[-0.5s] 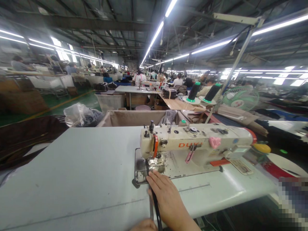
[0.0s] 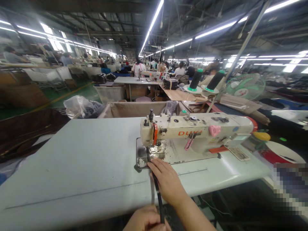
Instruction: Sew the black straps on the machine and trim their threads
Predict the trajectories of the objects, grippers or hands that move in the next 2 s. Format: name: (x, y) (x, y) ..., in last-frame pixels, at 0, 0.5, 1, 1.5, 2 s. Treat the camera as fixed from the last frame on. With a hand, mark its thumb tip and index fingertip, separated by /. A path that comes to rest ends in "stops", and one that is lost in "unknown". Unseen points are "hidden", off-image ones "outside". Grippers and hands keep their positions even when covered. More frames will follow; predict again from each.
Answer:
black strap: (159, 196) (157, 188) (156, 195) (157, 196) (157, 197)
left hand: outside (168, 226)/(168, 223) (162, 224)/(164, 209) (160, 215)/(167, 215) (164, 216)/(160, 217)
right hand: (153, 172)/(148, 163) (157, 194)/(155, 198) (161, 190)/(157, 189) (185, 147)/(186, 144) (191, 145)/(189, 148)

